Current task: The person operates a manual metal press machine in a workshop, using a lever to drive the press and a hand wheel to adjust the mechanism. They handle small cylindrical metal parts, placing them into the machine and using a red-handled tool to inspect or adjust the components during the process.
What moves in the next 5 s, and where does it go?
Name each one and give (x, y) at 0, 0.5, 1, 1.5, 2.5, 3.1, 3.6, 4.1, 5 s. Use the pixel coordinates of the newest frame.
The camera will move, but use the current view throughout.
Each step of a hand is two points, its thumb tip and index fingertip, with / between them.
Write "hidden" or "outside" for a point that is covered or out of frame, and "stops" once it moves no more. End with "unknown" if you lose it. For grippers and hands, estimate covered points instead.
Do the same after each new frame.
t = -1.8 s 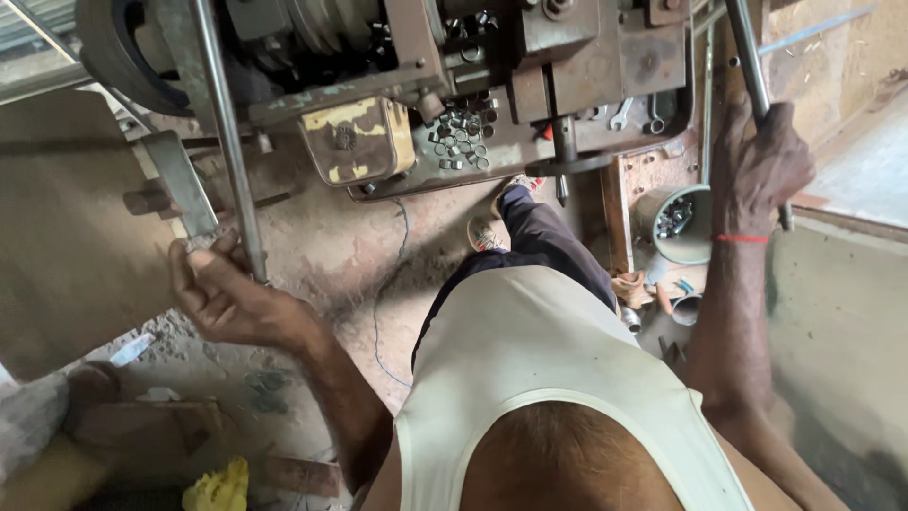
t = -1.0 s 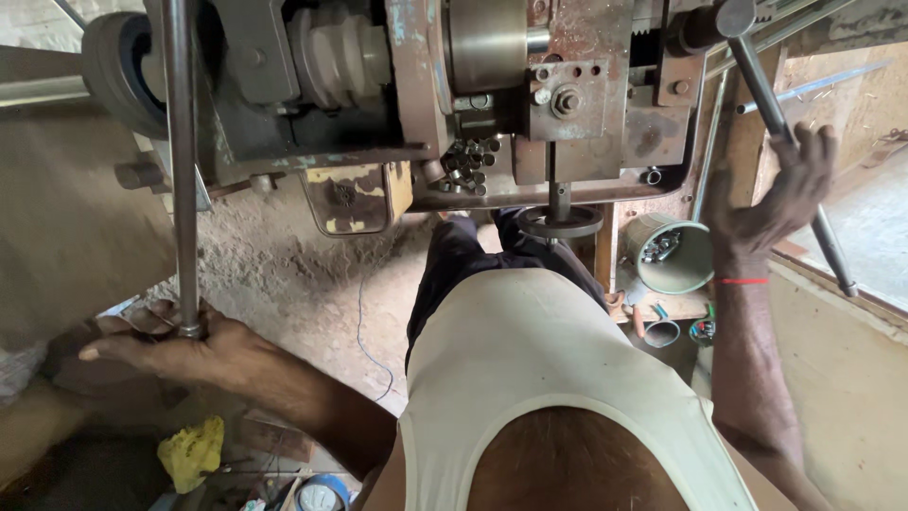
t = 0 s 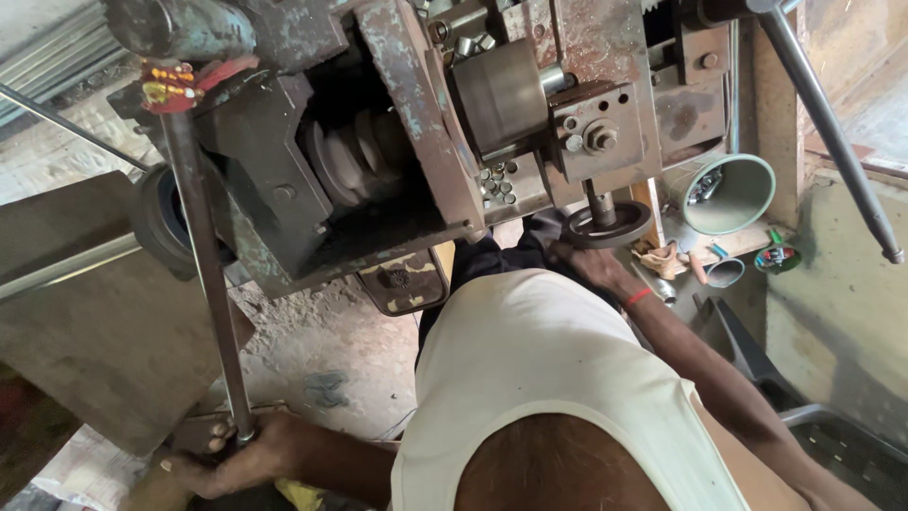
long steel lever with red decoration: (207, 263) (200, 267) (201, 269) (196, 267) (195, 270) stops
left hand: (218, 417)/(169, 465) (155, 460)/(172, 447) (170, 464)/(164, 440) (169, 466)/(161, 451) (159, 473)/(158, 454) (165, 468)/(161, 446) (161, 465)/(172, 449) (166, 468)/(167, 453) (153, 466)/(172, 457)
right hand: (555, 248)/(560, 251) (562, 251)/(552, 251) (560, 244)/(558, 242) (661, 211)/(620, 224) (569, 260)/(561, 264) (645, 218)/(614, 231) (656, 210)/(625, 239) (660, 204)/(629, 240) (569, 277)/(556, 261)

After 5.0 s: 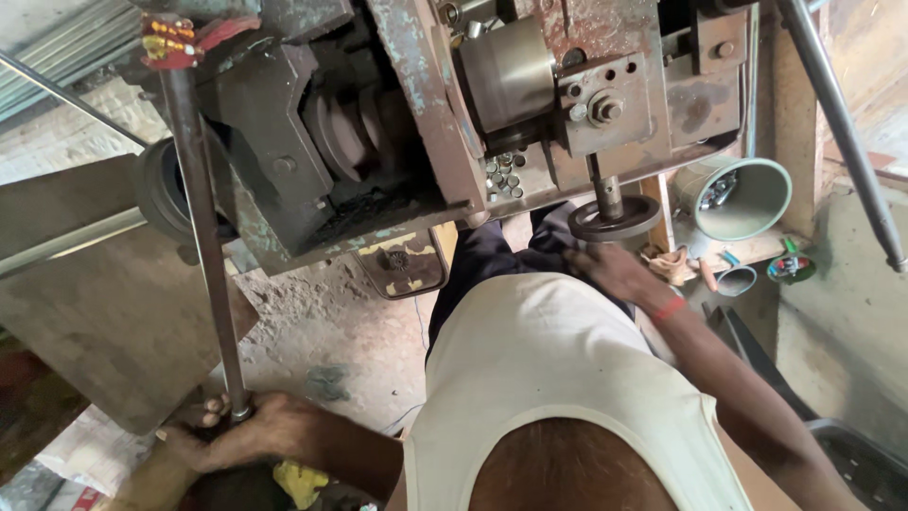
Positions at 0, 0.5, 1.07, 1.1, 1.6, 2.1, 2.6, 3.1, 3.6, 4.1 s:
left hand: (166, 432)/(185, 424) (260, 399)/(180, 421) (173, 439)/(165, 423) (176, 438)/(165, 424) (173, 436)/(164, 418) (170, 434)/(169, 411) (179, 436)/(179, 416) (160, 439)/(162, 413) (200, 402)/(162, 433) (175, 441)/(164, 417)
right hand: (589, 266)/(576, 249) (587, 239)/(577, 229) (638, 218)/(620, 227) (656, 210)/(629, 220) (691, 191)/(658, 196) (580, 235)/(585, 226) (582, 242)/(581, 235) (620, 248)/(613, 245) (663, 207)/(631, 217) (684, 191)/(641, 215)

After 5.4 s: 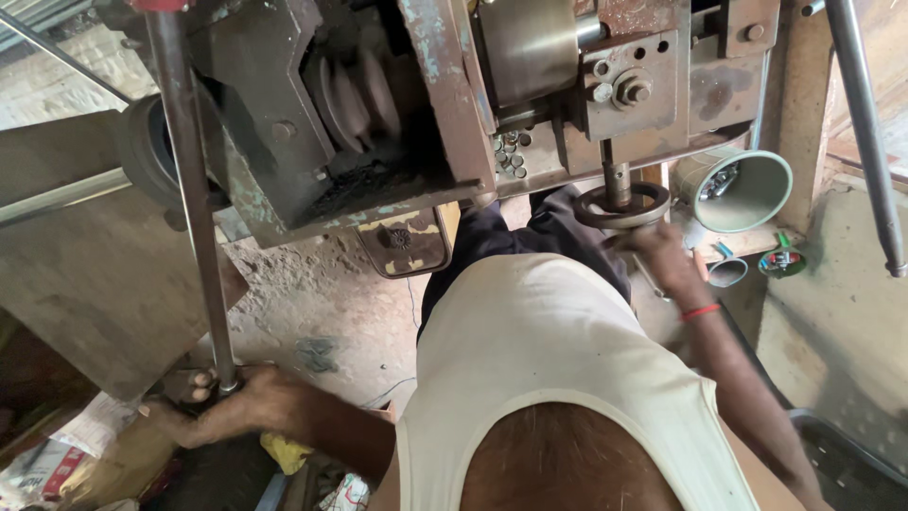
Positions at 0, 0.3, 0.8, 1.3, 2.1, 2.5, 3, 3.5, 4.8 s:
right hand: (630, 234)/(615, 224) (590, 236)/(595, 239) (697, 186)/(651, 191) (622, 216)/(616, 244) (631, 214)/(628, 199) (638, 209)/(628, 203) (694, 181)/(649, 186) (644, 202)/(624, 212) (615, 216)/(610, 199)

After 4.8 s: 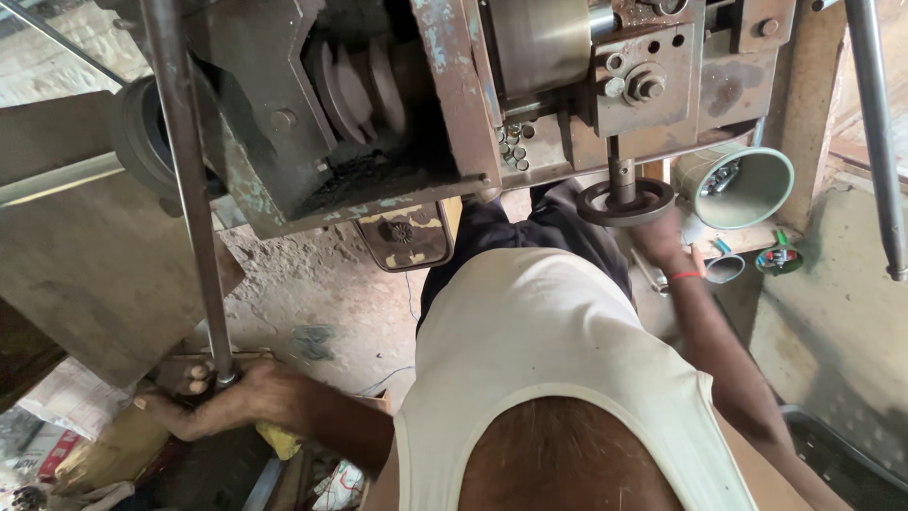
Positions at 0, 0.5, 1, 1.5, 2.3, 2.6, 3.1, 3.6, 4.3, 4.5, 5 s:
left hand: (165, 423)/(147, 391) (163, 418)/(145, 391) (165, 412)/(152, 388) (159, 407)/(150, 381) (240, 379)/(153, 396) (169, 419)/(146, 396) (159, 408)/(150, 384) (158, 409)/(148, 385) (260, 375)/(161, 411) (151, 419)/(138, 388) (152, 416)/(138, 389)
right hand: (619, 213)/(614, 196) (697, 184)/(651, 187) (656, 201)/(638, 221) (633, 234)/(623, 240) (616, 210)/(611, 195) (665, 190)/(639, 194) (705, 179)/(655, 190) (588, 211)/(586, 206) (597, 215)/(595, 204) (626, 234)/(613, 231) (677, 186)/(638, 204)

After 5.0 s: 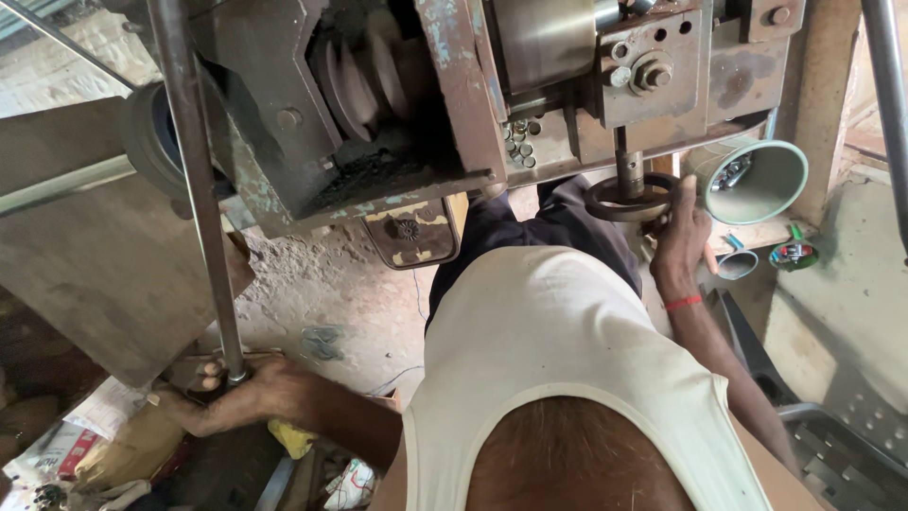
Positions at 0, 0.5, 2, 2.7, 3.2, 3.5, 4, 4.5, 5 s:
left hand: (169, 408)/(155, 381) (177, 403)/(159, 377) (155, 400)/(155, 377) (177, 402)/(160, 380) (264, 369)/(186, 384) (171, 401)/(156, 378) (188, 401)/(175, 382) (166, 400)/(174, 379) (178, 403)/(163, 383)
right hand: (693, 180)/(652, 198) (716, 173)/(667, 204) (646, 206)/(636, 188) (717, 176)/(664, 187) (604, 216)/(602, 213) (667, 216)/(654, 202) (621, 213)/(618, 194) (603, 221)/(603, 221) (722, 176)/(667, 186)

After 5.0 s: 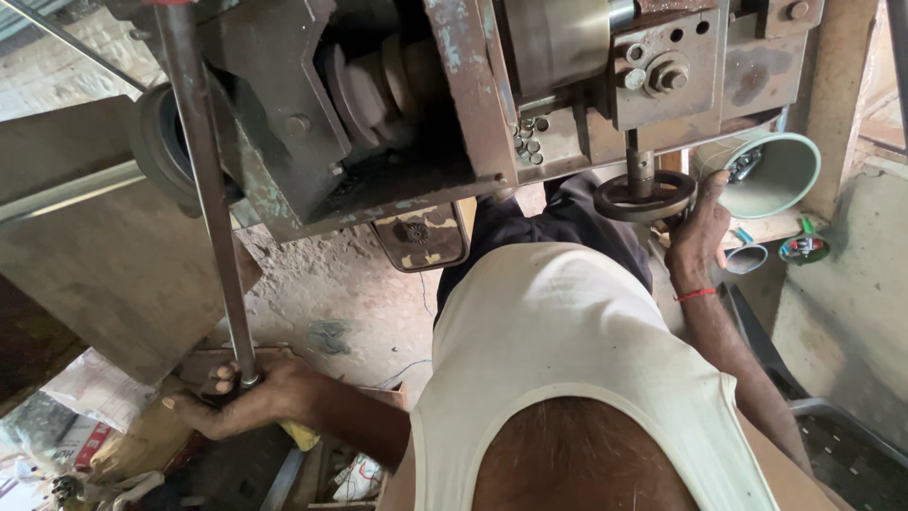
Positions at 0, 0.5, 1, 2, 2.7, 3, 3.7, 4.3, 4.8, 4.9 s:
left hand: (184, 407)/(169, 387) (192, 413)/(179, 401) (185, 412)/(169, 394) (205, 388)/(170, 401) (177, 403)/(180, 383) (180, 408)/(176, 386) (265, 366)/(180, 399) (182, 406)/(168, 381) stops
right hand: (729, 174)/(673, 183) (651, 203)/(639, 211) (631, 231)/(631, 233) (633, 217)/(630, 217) (720, 173)/(675, 195) (590, 203)/(598, 199) (630, 202)/(624, 192) (627, 215)/(619, 229) (726, 171)/(671, 185) (724, 167)/(673, 191)

